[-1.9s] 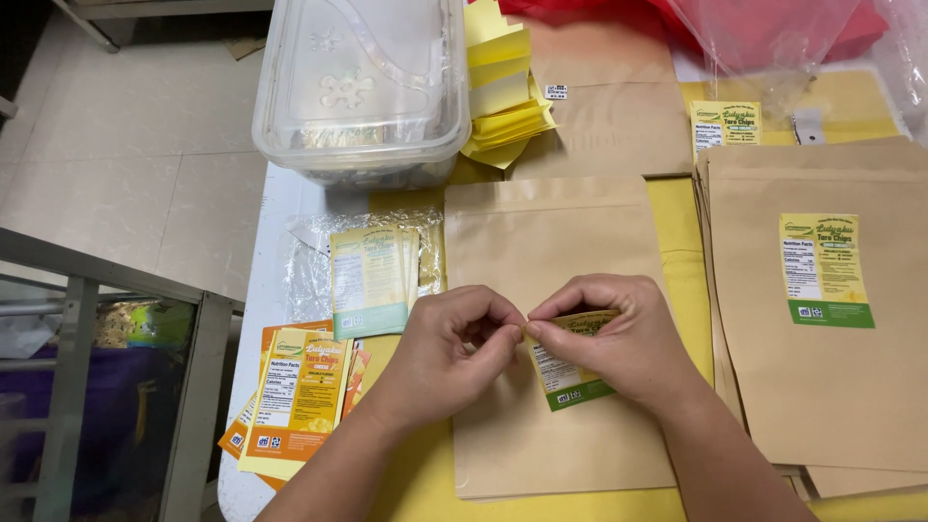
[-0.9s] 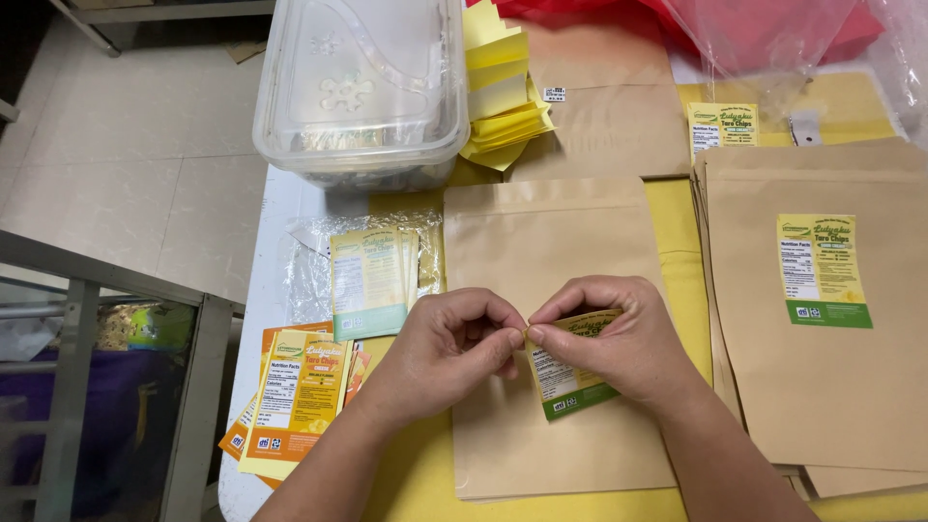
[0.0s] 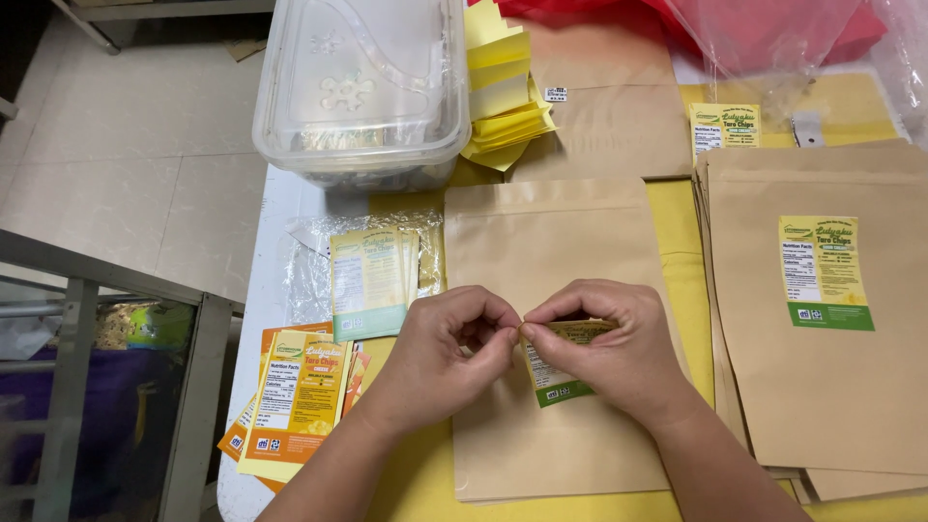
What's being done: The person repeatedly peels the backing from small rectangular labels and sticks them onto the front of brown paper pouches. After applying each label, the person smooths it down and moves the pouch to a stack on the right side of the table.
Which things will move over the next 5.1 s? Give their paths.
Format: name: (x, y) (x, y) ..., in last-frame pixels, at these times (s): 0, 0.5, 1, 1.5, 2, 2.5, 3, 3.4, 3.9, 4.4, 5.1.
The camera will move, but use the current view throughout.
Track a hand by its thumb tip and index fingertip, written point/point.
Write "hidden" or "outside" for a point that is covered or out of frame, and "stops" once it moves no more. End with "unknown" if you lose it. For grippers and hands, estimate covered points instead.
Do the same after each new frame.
yellow and green label: (566, 360) (566, 362) (568, 362) (571, 364) (570, 366) (577, 374) (574, 369) (535, 303) (527, 291) (515, 268) (505, 281)
yellow backing paper: hidden hidden hidden hidden hidden hidden hidden (530, 296) (505, 275) (484, 259) (510, 270)
left hand: (509, 334)/(517, 340) (510, 331)/(514, 341) (506, 331)/(503, 335) (506, 335)/(513, 341) (504, 337)/(519, 347) (509, 351)/(522, 358) (507, 346)/(516, 353) (501, 327)/(500, 337) (489, 310)/(498, 318) (486, 283)/(472, 278) (477, 298)/(498, 286)
right hand: (524, 332)/(530, 330) (524, 331)/(527, 328) (521, 328)/(524, 327) (523, 332)/(527, 331) (523, 334)/(528, 337) (534, 354)/(528, 344) (526, 344)/(533, 342) (536, 311)/(601, 256) (543, 298)/(534, 274) (549, 285)/(527, 270) (555, 363)/(556, 217)

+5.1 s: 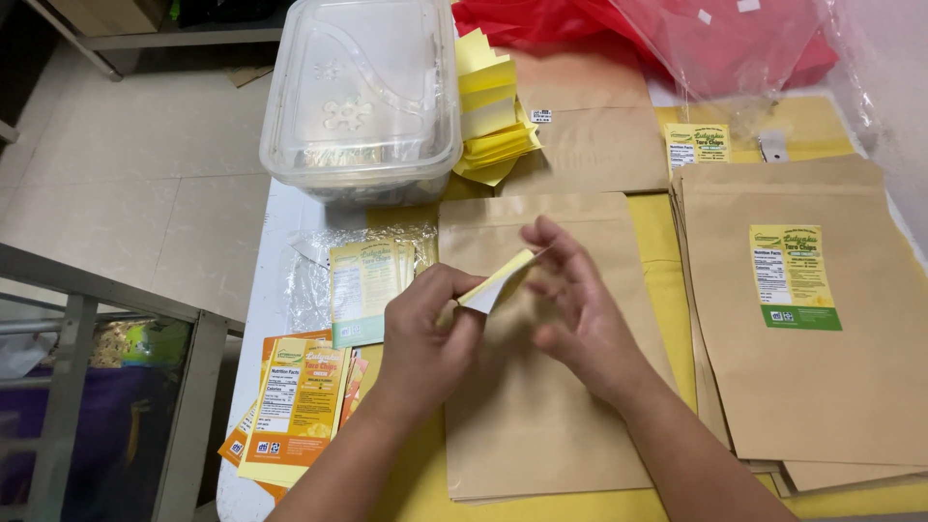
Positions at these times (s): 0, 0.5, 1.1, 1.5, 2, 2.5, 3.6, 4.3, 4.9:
yellow and green label: (496, 284) (530, 319) (543, 297) (545, 299) (545, 299) (546, 299) (535, 292) (543, 302) (543, 302)
yellow backing paper: (500, 274) hidden hidden hidden hidden hidden (544, 315) outside (485, 54)
left hand: (470, 301)/(489, 288) (518, 306)/(510, 315) (517, 287)/(504, 275) (521, 290)/(516, 281) (519, 289)/(516, 278) (504, 296)/(514, 260) (518, 359)/(515, 357) (486, 40)/(502, 50) (517, 120)/(533, 104)
right hand: (541, 353)/(542, 225) (533, 299)/(543, 310) (564, 288)/(578, 266) (566, 288)/(565, 278) (568, 286)/(564, 278) (574, 287)/(554, 263) (531, 243)/(517, 252) (525, 341)/(518, 286) (580, 324)/(637, 267)

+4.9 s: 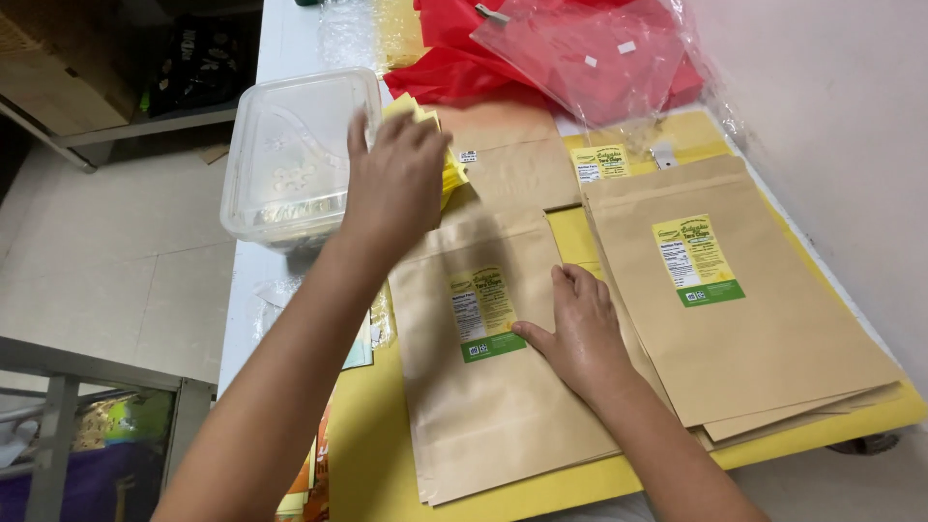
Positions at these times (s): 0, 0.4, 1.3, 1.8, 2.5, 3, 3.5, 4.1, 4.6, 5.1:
yellow and green label: (486, 313) (486, 313) (663, 222) (700, 216) (696, 243) (693, 259) (682, 257) stops
brown paper pouch: (500, 352) (502, 350) (676, 248) (716, 251) (764, 240) (710, 291) stops
yellow and green label: (328, 329) (328, 329) (328, 329) (322, 330) (322, 327) (354, 320) (505, 331) (506, 342) stops
left hand: (431, 164)/(443, 150) (322, 320)/(302, 316) (333, 336)/(283, 334) (335, 328)/(284, 296) (334, 330)/(284, 282) (320, 299)/(313, 288) (466, 289)/(475, 293) (460, 314)/(468, 312) stops
right hand: (516, 327)/(558, 271) (527, 329)/(563, 265) (749, 234)/(759, 231) (739, 248)/(738, 246) (748, 258)/(738, 251) (783, 255)/(785, 243) (471, 289)/(478, 277) (468, 313)/(476, 304) stops

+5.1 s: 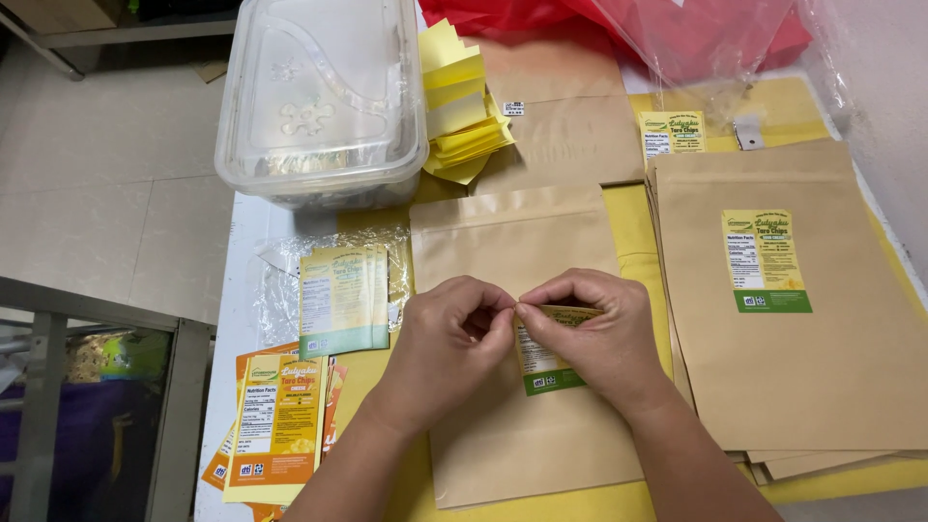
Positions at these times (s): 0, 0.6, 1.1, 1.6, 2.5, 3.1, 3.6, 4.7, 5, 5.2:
left hand: (508, 314)/(508, 312) (502, 312)/(505, 314) (505, 312)/(507, 312) (501, 314)/(503, 315) (503, 314)/(502, 316) (505, 317)/(510, 317) (505, 314)/(510, 317) (506, 324)/(515, 330) (506, 321)/(508, 323) (502, 316)/(509, 321)

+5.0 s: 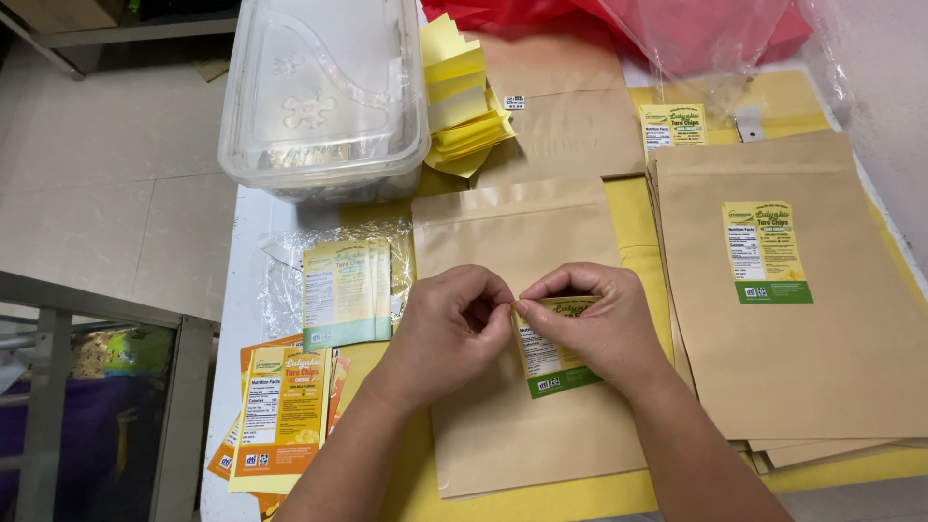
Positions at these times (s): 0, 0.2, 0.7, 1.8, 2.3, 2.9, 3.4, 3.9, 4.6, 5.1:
yellow and green label: (558, 347) (557, 345) (561, 343) (561, 344) (560, 346) (560, 344) (559, 345) (560, 344) (556, 344) (511, 272)
right hand: (517, 309)/(524, 300) (517, 308)/(522, 297) (525, 309)/(527, 299) (521, 311)/(524, 299) (522, 306)/(526, 298) (524, 305)/(525, 295) (521, 303)/(524, 293) (522, 305)/(525, 294) (517, 315)/(524, 300) (516, 293)/(529, 272)

